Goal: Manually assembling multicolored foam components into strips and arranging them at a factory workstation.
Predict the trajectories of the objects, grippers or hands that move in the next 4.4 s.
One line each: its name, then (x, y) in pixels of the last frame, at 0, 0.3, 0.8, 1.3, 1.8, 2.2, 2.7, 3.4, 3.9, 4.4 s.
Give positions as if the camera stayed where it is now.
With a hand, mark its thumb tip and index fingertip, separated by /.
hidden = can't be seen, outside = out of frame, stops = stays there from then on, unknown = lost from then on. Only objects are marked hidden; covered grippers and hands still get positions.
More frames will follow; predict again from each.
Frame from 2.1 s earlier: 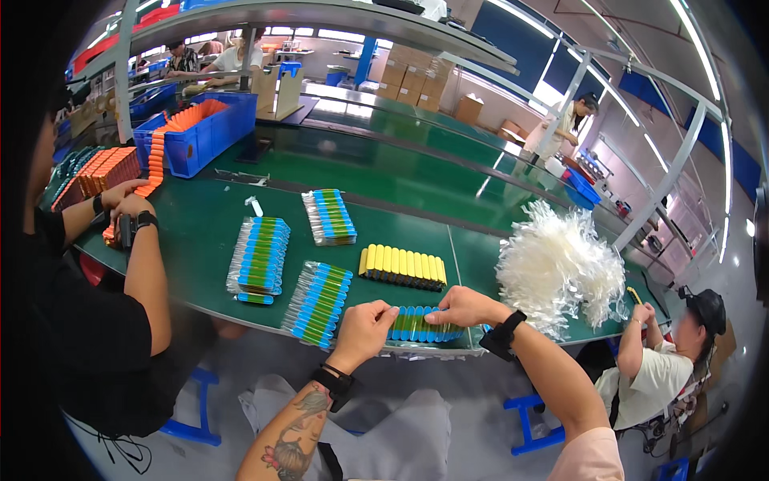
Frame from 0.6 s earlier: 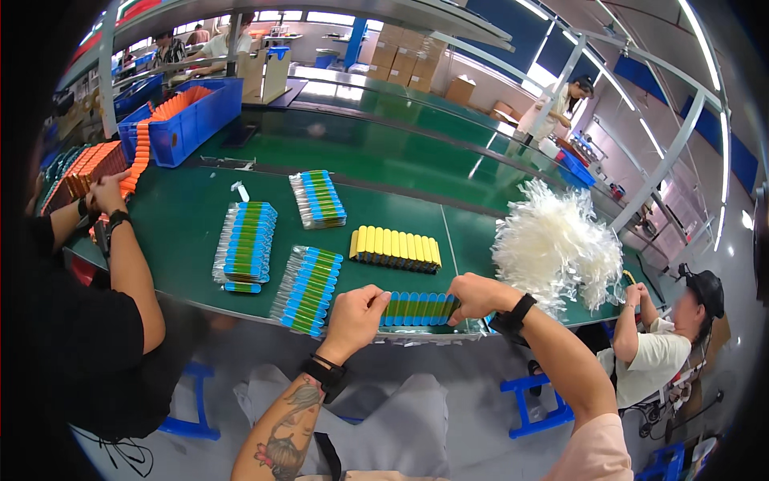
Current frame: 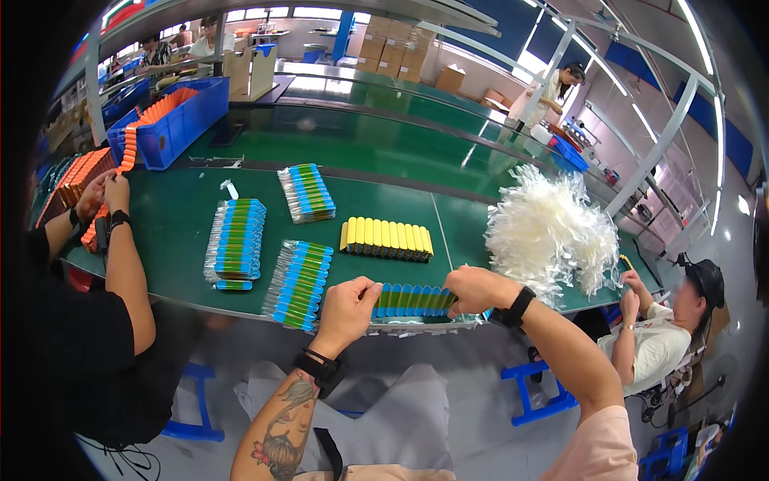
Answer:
blue-green foam strip with yellow backing: (411, 301) (407, 300) (407, 307) (416, 298) (418, 365) (394, 340) (390, 235) stops
clear plastic film: hidden hidden hidden hidden (409, 309) (409, 309) (409, 309) (376, 309) (376, 301) (376, 303)
left hand: (378, 285)/(375, 293) (378, 283)/(373, 285) (381, 303)/(381, 287) (385, 309)/(389, 295) (381, 378)/(386, 369) (356, 338)/(358, 316) (355, 222)/(345, 210) (364, 276)/(370, 279) stops
right hand: (454, 315)/(455, 297) (418, 279)/(441, 293) (425, 316)/(436, 293) (452, 307)/(444, 295) (463, 373)/(457, 371) (439, 329)/(437, 311) (429, 235)/(439, 225) (385, 314)/(385, 308) (379, 305)/(384, 298) (380, 310)/(383, 290)

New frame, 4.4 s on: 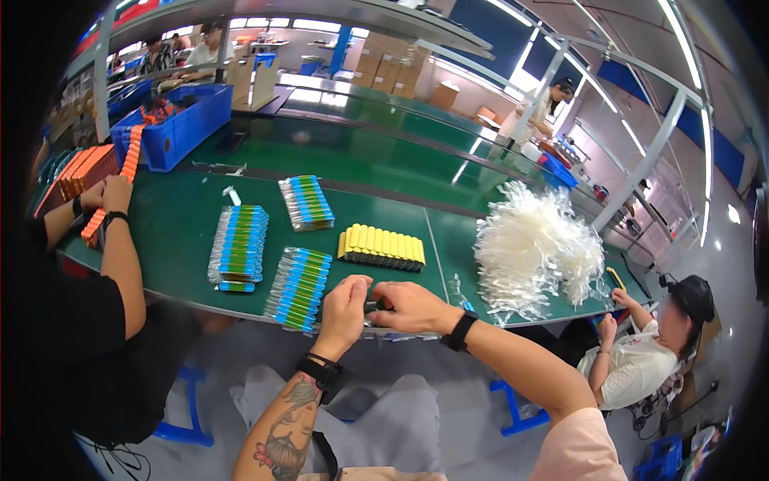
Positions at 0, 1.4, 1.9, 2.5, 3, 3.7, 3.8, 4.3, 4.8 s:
blue-green foam strip with yellow backing: (303, 289) (303, 289) (303, 289) (303, 289) (303, 289) (304, 280) (302, 280) (344, 195) (374, 332)
left hand: (359, 279)/(368, 283) (391, 308)/(386, 302) (365, 395)/(362, 387) (307, 360)/(303, 347) (310, 359)/(300, 332) (322, 349)/(311, 320) (320, 349)/(308, 320) (330, 342)/(312, 316) (345, 354)/(351, 338)
right hand: (375, 316)/(377, 298) (518, 195)/(527, 184) (327, 338)/(295, 308) (324, 332)/(295, 307) (323, 332)/(296, 308) (312, 313)/(301, 299) (308, 306)/(300, 295) (371, 179)/(356, 181) (406, 303)/(386, 301)

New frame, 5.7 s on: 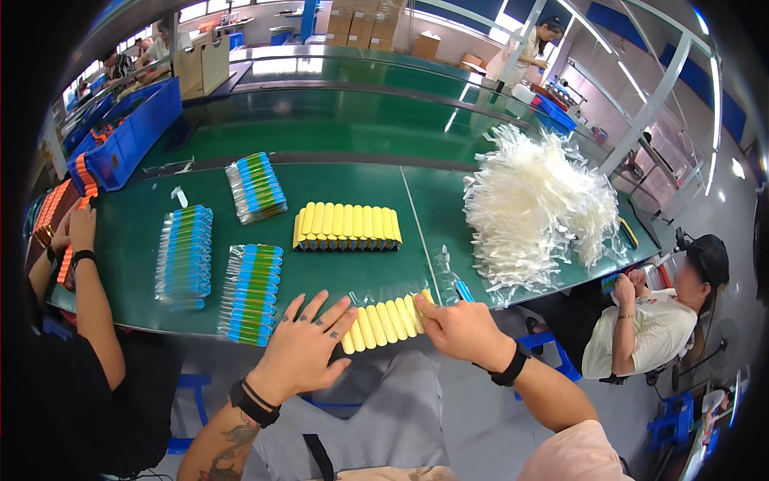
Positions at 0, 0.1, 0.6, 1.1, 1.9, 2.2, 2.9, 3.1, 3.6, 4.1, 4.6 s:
blue-green foam strip with yellow backing: (384, 322) (385, 321) (390, 321) (383, 327) (394, 318) (381, 325) (387, 314) (386, 290) (375, 292) (365, 293) (376, 290)
left hand: (346, 357)/(353, 315) (342, 360)/(344, 314) (333, 286)/(344, 288) (322, 280)/(333, 271) (318, 279)/(329, 265) (321, 281)/(328, 271) (356, 341)/(353, 302) (358, 291)/(351, 287) (342, 284)/(341, 290) stops
right hand: (428, 319)/(421, 302) (439, 317)/(438, 304) (459, 296)/(470, 289) (348, 309)/(358, 302) (419, 292)/(427, 287) (348, 308)/(356, 299) (450, 285)/(463, 286) (440, 260)/(448, 261) (348, 303)/(359, 288) (353, 302)/(354, 285) (355, 311)/(363, 290)

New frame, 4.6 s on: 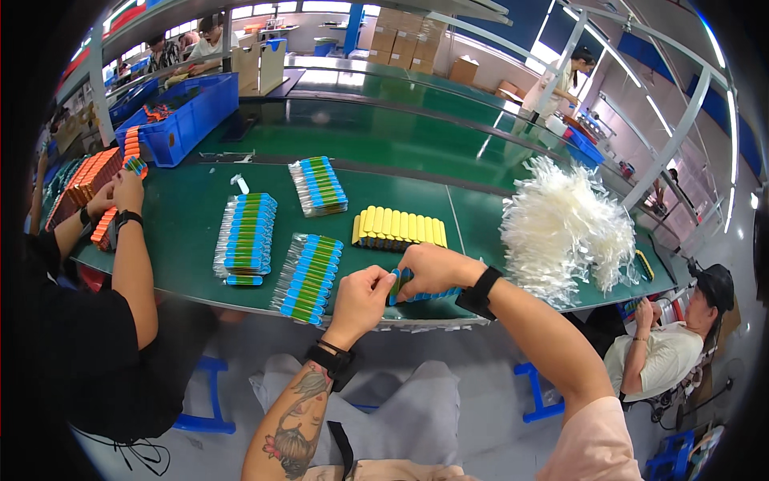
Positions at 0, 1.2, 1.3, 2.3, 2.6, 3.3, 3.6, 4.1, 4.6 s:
right hand: (403, 303)/(410, 286) (421, 301)/(421, 290) (421, 302)/(422, 291) (421, 296)/(422, 284) (429, 299)/(430, 286) (436, 288)/(456, 279) (434, 280)/(457, 279) (453, 299)/(452, 283) (467, 295)/(464, 283)

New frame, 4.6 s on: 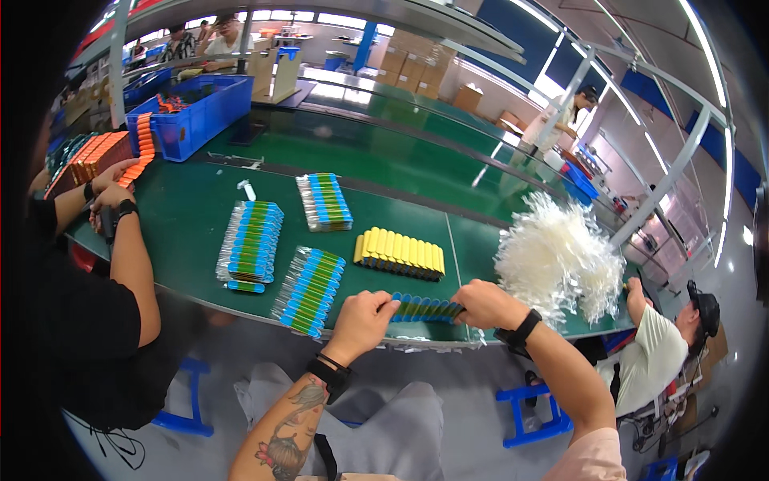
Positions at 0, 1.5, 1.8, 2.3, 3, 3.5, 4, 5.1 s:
blue-green foam strip with yellow backing: (423, 309) (421, 306) (425, 308) (425, 305) (422, 317) (425, 320) (418, 320) (421, 387)
left hand: (397, 303)/(389, 307) (398, 301)/(391, 304) (399, 303)/(391, 307) (401, 301)/(392, 306) (396, 302)/(393, 292) (393, 302)/(397, 296) (400, 330)/(409, 308) (389, 390)/(393, 383)
right hand: (460, 320)/(459, 309) (463, 307)/(463, 305) (458, 318)/(455, 306) (441, 310)/(440, 300) (410, 303)/(434, 309) (408, 306)/(437, 312) (425, 333)/(436, 308) (463, 393)/(460, 391)

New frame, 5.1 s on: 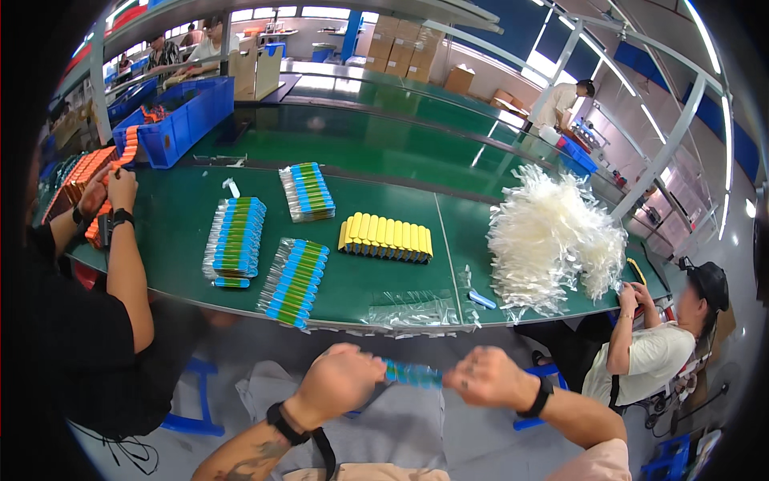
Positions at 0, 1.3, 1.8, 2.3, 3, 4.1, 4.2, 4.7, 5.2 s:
blue-green foam strip with yellow backing: (412, 374) (393, 233) (386, 235) stops
clear plastic film: (412, 310) (412, 310) (386, 316) (377, 321) (381, 313) (387, 311) (379, 310) hidden hidden
left hand: (378, 379)/(382, 371) (365, 259)/(376, 208) (300, 350)/(295, 343) unknown
right hand: (457, 379)/(453, 377) (417, 254)/(418, 222) (395, 328)/(391, 289) (382, 334)/(379, 313) (380, 310)/(374, 297) (381, 291)/(378, 282) (367, 315)/(372, 293) (375, 304)/(377, 293) (373, 301)/(384, 299)

